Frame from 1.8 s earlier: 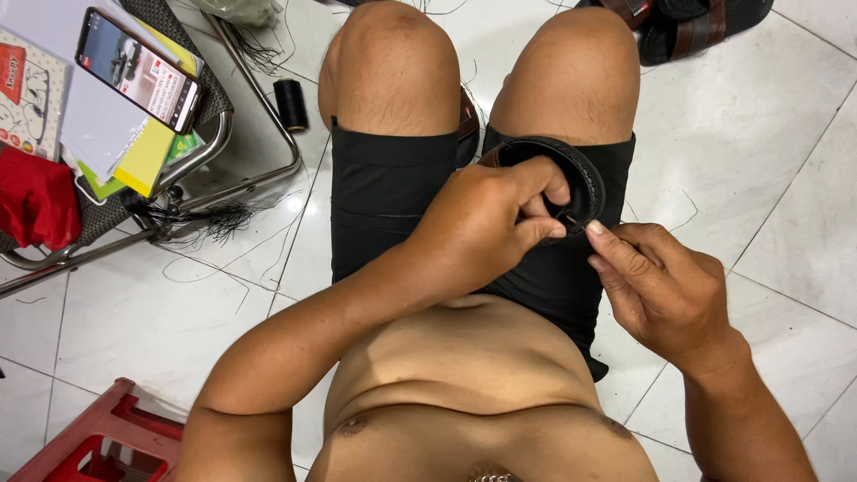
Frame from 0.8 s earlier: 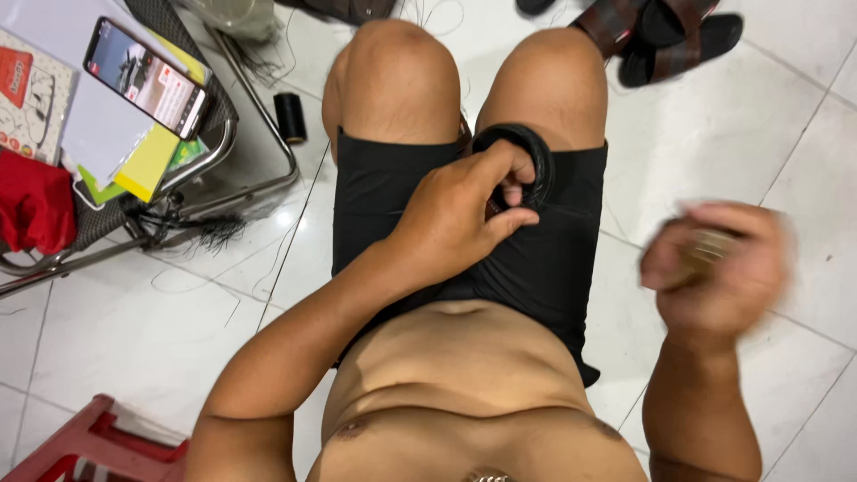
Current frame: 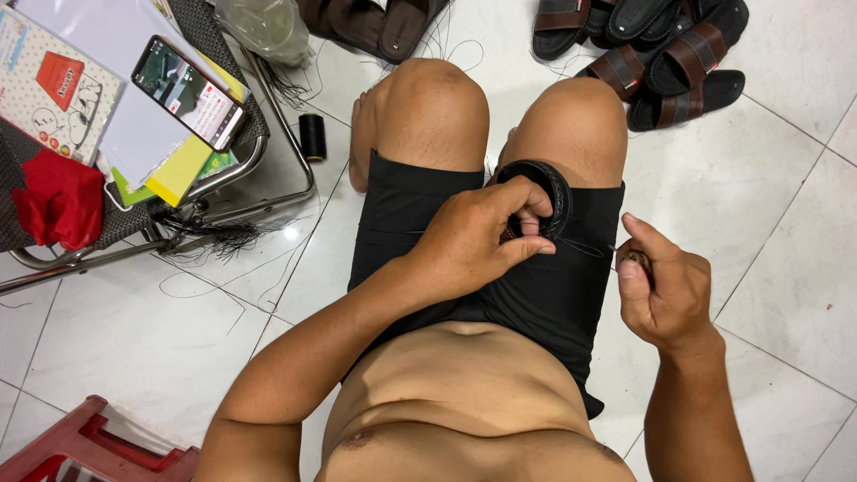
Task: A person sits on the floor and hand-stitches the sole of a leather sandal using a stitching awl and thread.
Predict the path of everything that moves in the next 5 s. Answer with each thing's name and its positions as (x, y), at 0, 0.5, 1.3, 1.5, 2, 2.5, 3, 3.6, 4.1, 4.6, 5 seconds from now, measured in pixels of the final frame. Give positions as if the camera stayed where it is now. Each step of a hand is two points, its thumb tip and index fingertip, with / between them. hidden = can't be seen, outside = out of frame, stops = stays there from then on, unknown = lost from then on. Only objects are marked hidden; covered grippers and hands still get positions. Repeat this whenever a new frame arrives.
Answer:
brown and black leather sandal: (534, 185) (535, 189) (524, 213) (520, 216) (528, 217) (517, 222) (523, 216) (538, 214) (561, 247) (512, 244) (512, 244)
brass-handled stitching awl: (635, 261) (589, 258) (633, 301) (616, 290) (653, 296) (817, 322) (622, 280) (611, 268) (617, 311) (655, 327) (593, 314)
black stitching thread: (578, 245) (565, 243) (522, 236) (523, 237) (561, 262) (615, 260) (562, 248) (554, 253) (568, 294) (409, 265) (441, 268)
left hand: (549, 254)/(549, 219) (549, 251)/(549, 217) (495, 245)/(494, 240) (479, 256)/(473, 252) (529, 268)/(526, 243) (475, 212)/(456, 223) (503, 267)/(497, 214) (542, 251)/(525, 231) (562, 295)/(529, 270) (320, 261)/(324, 260) (384, 244)/(374, 209)
right hand: (630, 268)/(626, 224) (589, 266)/(570, 225) (592, 280)/(609, 263) (562, 281)/(574, 279) (610, 305)/(622, 296) (739, 276)/(756, 270) (580, 256)/(598, 229) (571, 276)/(568, 264) (578, 308)/(573, 304) (659, 345)/(639, 289) (577, 326)/(563, 295)

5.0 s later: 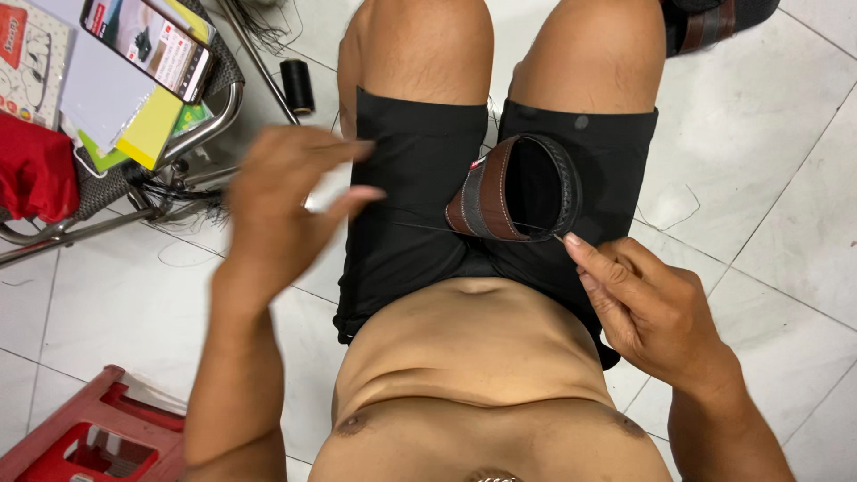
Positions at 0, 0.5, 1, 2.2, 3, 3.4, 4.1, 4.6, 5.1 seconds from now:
brown and black leather sandal: (517, 190) (540, 214) (545, 216) (549, 170) (524, 178) (522, 190) (528, 187) (521, 183) (534, 185)
brass-handled stitching awl: (609, 264) (631, 250) (620, 236) (633, 258) (615, 294) (617, 295) hidden hidden (616, 268)
black stitching thread: (428, 228) (428, 228) hidden hidden (577, 272) (527, 227) (626, 247) (626, 232) (555, 250)
left hand: (373, 200)/(359, 159) (598, 214)/(610, 181) (622, 214)/(602, 180) (557, 257)/(557, 216) (533, 265)/(548, 213) (487, 235)/(479, 244) (520, 231)/(516, 231) (520, 275)/(541, 193) (531, 255)/(548, 216)
right hand: (591, 277)/(576, 245) (631, 274)/(600, 231) (622, 248)/(610, 231) (631, 272)/(601, 246) (578, 307)/(607, 300) (561, 273)/(578, 280) unknown

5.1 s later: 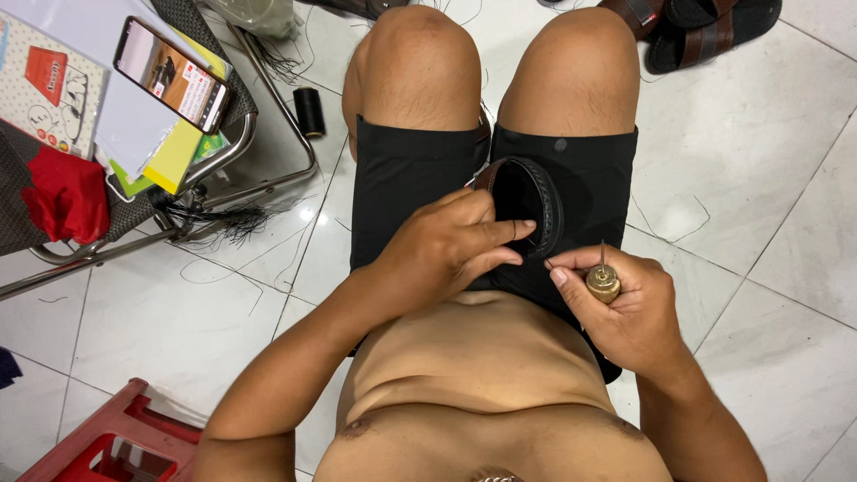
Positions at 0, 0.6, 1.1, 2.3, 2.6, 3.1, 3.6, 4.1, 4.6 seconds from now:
brown and black leather sandal: (517, 201) (507, 203) (507, 203) (551, 189) (539, 183) (523, 189) (508, 189) (503, 213) (509, 207)
brass-handled stitching awl: (603, 280) (651, 325) (607, 269) (611, 242) (607, 258) (630, 257) (627, 291) (629, 311) (620, 299)
black stitching thread: (544, 262) (555, 296) (507, 235) (408, 214) (404, 220) (584, 250) (575, 261) (513, 245) (615, 266)
left hand: (519, 267)/(533, 230) (526, 313)/(516, 303) (368, 195)/(351, 179) (550, 231)/(531, 257) (575, 263)/(584, 257) (547, 283)/(569, 224) (537, 275)/(555, 224) (471, 263)/(464, 268) (518, 258)/(512, 246)
right hand: (556, 277)/(553, 276) (658, 346)/(599, 285) (601, 282)/(565, 252) (622, 254)/(614, 241) (615, 265)/(609, 246) (651, 292)/(631, 253) (606, 322)/(613, 269) (563, 295)/(574, 296) unknown

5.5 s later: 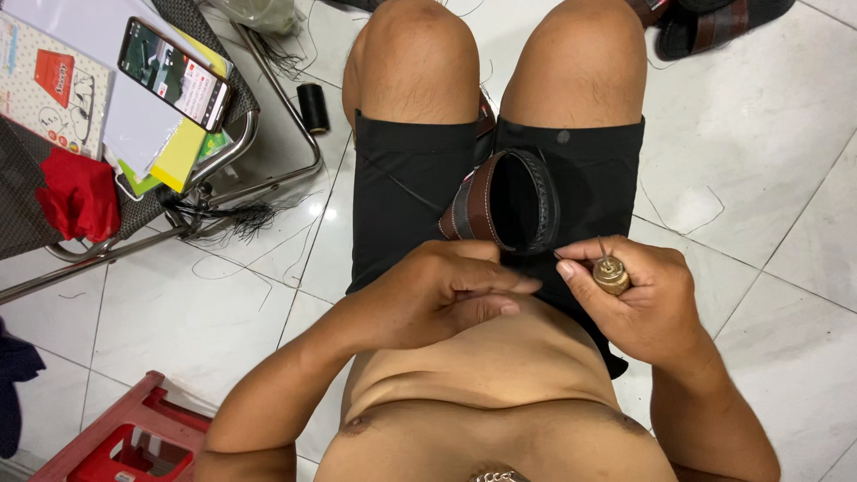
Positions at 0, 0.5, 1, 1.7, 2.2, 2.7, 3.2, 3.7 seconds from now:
brown and black leather sandal: (503, 204) (521, 205) (512, 208) (500, 216) (537, 235) (522, 195) (521, 197) (507, 196)
brass-handled stitching awl: (609, 272) (596, 274) (607, 294) (609, 277) (625, 273) (599, 258) (602, 263) (600, 272)
black stitching thread: (552, 257) (537, 267) (549, 290) (465, 256) (465, 256) (551, 245) (554, 252) (561, 266)
left hand: (516, 309)/(511, 300) (535, 269)/(504, 250) (550, 301)/(539, 270) (416, 215)/(404, 183) (575, 239)/(580, 211) (541, 262)/(519, 274) (547, 266)/(544, 249) (552, 280)/(552, 240)
right hand: (564, 272)/(564, 264) (559, 280)/(553, 276) (568, 309)/(561, 294) (599, 290)/(567, 265) (636, 287)/(588, 252) (601, 275)/(587, 255) (598, 276)/(581, 260) (610, 283)/(596, 249)

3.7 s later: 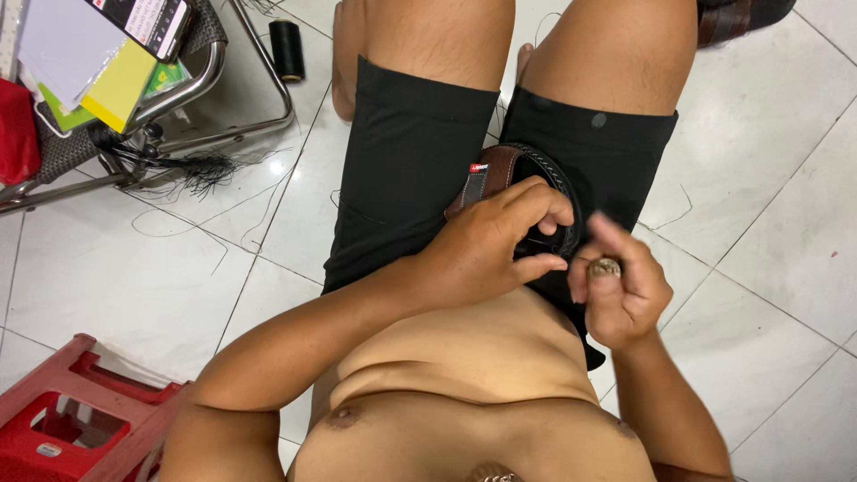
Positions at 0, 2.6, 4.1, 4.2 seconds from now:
brown and black leather sandal: (520, 181) (509, 204) stops
black stitching thread: (568, 261) (515, 219) (432, 226) (432, 226)
left hand: (555, 275)/(564, 234) (393, 177)/(375, 126) (254, 196)/(212, 181) (359, 186)/(342, 149)
right hand: (615, 283)/(604, 246) (796, 285)/(809, 277) (605, 303)/(586, 266) (604, 294)/(576, 261)

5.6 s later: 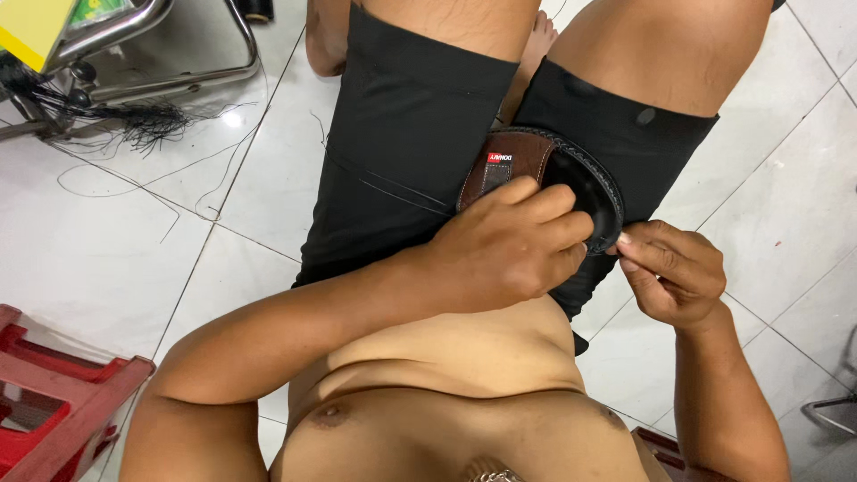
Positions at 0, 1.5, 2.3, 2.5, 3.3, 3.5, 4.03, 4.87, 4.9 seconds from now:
brown and black leather sandal: (552, 174) (534, 176) (548, 192) (524, 192) (531, 202) (531, 195) (531, 199) (554, 246) (552, 248)
brass-handled stitching awl: (619, 246) (640, 300) (601, 323) (769, 349) (627, 293) (620, 293) (596, 308) (620, 288) (620, 288)
black stitching thread: (395, 190) (582, 260) (541, 279) (655, 286) (550, 262) (554, 257) (535, 281) hidden hidden
left hand: (579, 234)/(550, 260) (561, 280)/(577, 231) (567, 308)/(559, 303) (554, 268)/(545, 238) (533, 319)/(518, 313) (539, 284)/(581, 249) (561, 320)/(553, 278) (568, 245)/(603, 217) (576, 248)/(609, 223)
right hand: (626, 258)/(621, 246) (676, 341)/(643, 259) (545, 315)/(557, 318) outside (583, 282)/(593, 256) (576, 283)/(572, 275) (558, 312)/(551, 299) (614, 312)/(589, 273) (615, 312)/(591, 272)

